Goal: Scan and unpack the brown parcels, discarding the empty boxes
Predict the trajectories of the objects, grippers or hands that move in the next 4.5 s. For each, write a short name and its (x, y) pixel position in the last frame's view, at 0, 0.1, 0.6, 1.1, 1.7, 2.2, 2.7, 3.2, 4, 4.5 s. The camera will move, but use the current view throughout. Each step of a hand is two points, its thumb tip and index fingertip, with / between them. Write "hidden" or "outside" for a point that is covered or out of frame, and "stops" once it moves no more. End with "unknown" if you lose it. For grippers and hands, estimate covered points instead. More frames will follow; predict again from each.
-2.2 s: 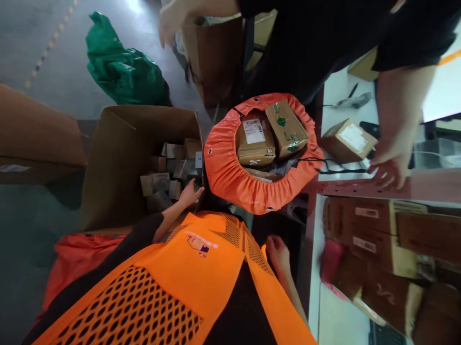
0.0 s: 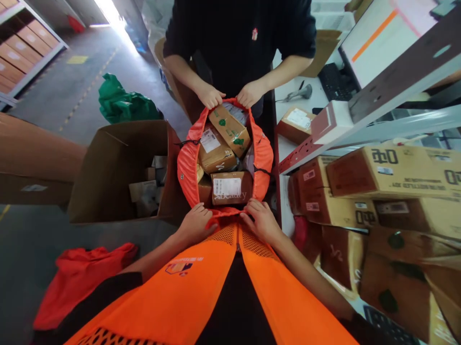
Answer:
orange drawstring sack of parcels: (225, 159) (225, 158) (226, 157) (228, 157) (229, 145) (227, 147) (224, 151) (223, 144) (225, 160) (206, 157)
left hand: (216, 220)/(210, 218) (215, 225)/(210, 223) (227, 218)/(224, 213) (222, 219)/(221, 215) (211, 204)/(207, 199) (206, 202)/(206, 200) (229, 188)/(224, 185) (302, 165)/(299, 163) (196, 212)/(194, 216) (201, 179)/(196, 179)
right hand: (240, 209)/(242, 212) (241, 214)/(243, 216) (251, 215)/(250, 213) (254, 223)/(252, 226) (256, 200)/(254, 202) (255, 208)/(256, 213) (254, 219)/(253, 223) (251, 215)/(251, 220) (259, 229)/(252, 227) (246, 208)/(245, 196)

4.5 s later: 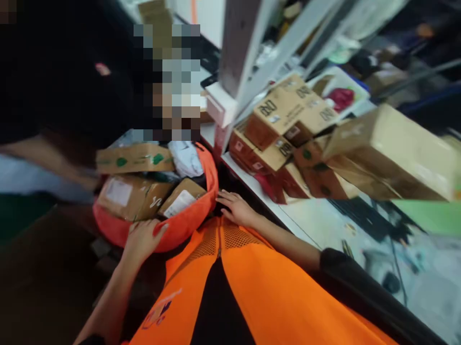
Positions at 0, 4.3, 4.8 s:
orange drawstring sack of parcels: (157, 196) (267, 253) (267, 253)
grey barcode scanner: (378, 264) (384, 295) (386, 285)
right hand: (226, 211)/(217, 202) (372, 296)/(381, 293) (376, 287)/(381, 286)

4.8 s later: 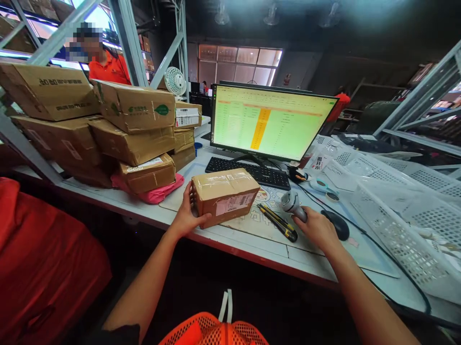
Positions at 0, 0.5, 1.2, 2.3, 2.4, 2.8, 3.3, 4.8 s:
taped brown parcel: (225, 196) (223, 196) (225, 195) (225, 195) (226, 196) (215, 183) (232, 213) (233, 225)
grey barcode scanner: (294, 206) (307, 217) stops
black and yellow utility knife: (279, 222) (279, 222) (279, 222) (256, 199) (256, 199) (273, 222) (292, 223) hidden
left hand: (213, 215)/(192, 181) (211, 216)/(189, 182) (211, 217)/(189, 183) (221, 210)/(235, 178) (221, 210)/(235, 178) (214, 208)/(203, 167) (213, 232)/(211, 196) (218, 228)/(207, 188)
right hand: (294, 218)/(298, 213) (281, 189)/(281, 184) (264, 189)/(265, 184) (261, 211)/(258, 184) (261, 214)/(257, 187) (276, 231)/(273, 203) (278, 214)/(270, 197) unknown

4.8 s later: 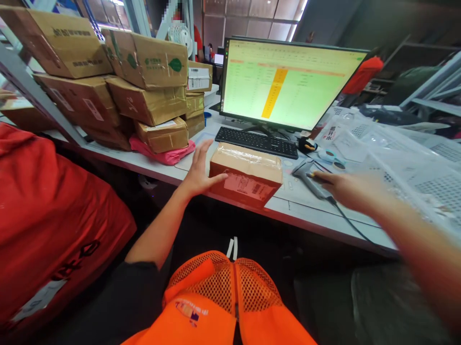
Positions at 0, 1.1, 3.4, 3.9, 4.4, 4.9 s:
grey barcode scanner: (311, 179) (311, 179) (311, 179) (311, 179) (307, 172) (287, 189)
white product box: hidden (256, 161) hidden hidden (248, 153) (247, 154)
left hand: (232, 178)/(222, 145) (254, 174)/(248, 164) unknown

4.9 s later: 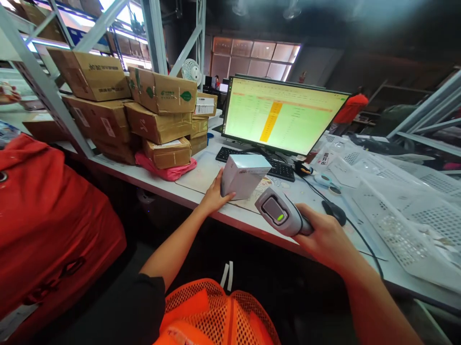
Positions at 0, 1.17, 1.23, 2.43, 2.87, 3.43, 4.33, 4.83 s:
grey barcode scanner: (282, 213) (310, 200) (310, 200) (310, 200) (310, 200) (304, 194) (303, 189) (302, 185)
white product box: (245, 175) (235, 172) (235, 173) hidden hidden hidden hidden hidden
brown parcel with green leaf logo: (164, 93) (164, 93) (164, 93) (164, 93) (165, 92) (224, 93) (252, 200) (239, 176)
left hand: (233, 194)/(221, 167) (225, 188)/(214, 172) (226, 187)/(214, 172) (200, 113)/(191, 86) (197, 113)/(182, 80) (204, 138)/(161, 90) (229, 220)/(238, 205) (218, 198)/(207, 166)
right hand: (290, 226)/(284, 212) (264, 170)/(266, 167) (264, 160)/(265, 158) unknown

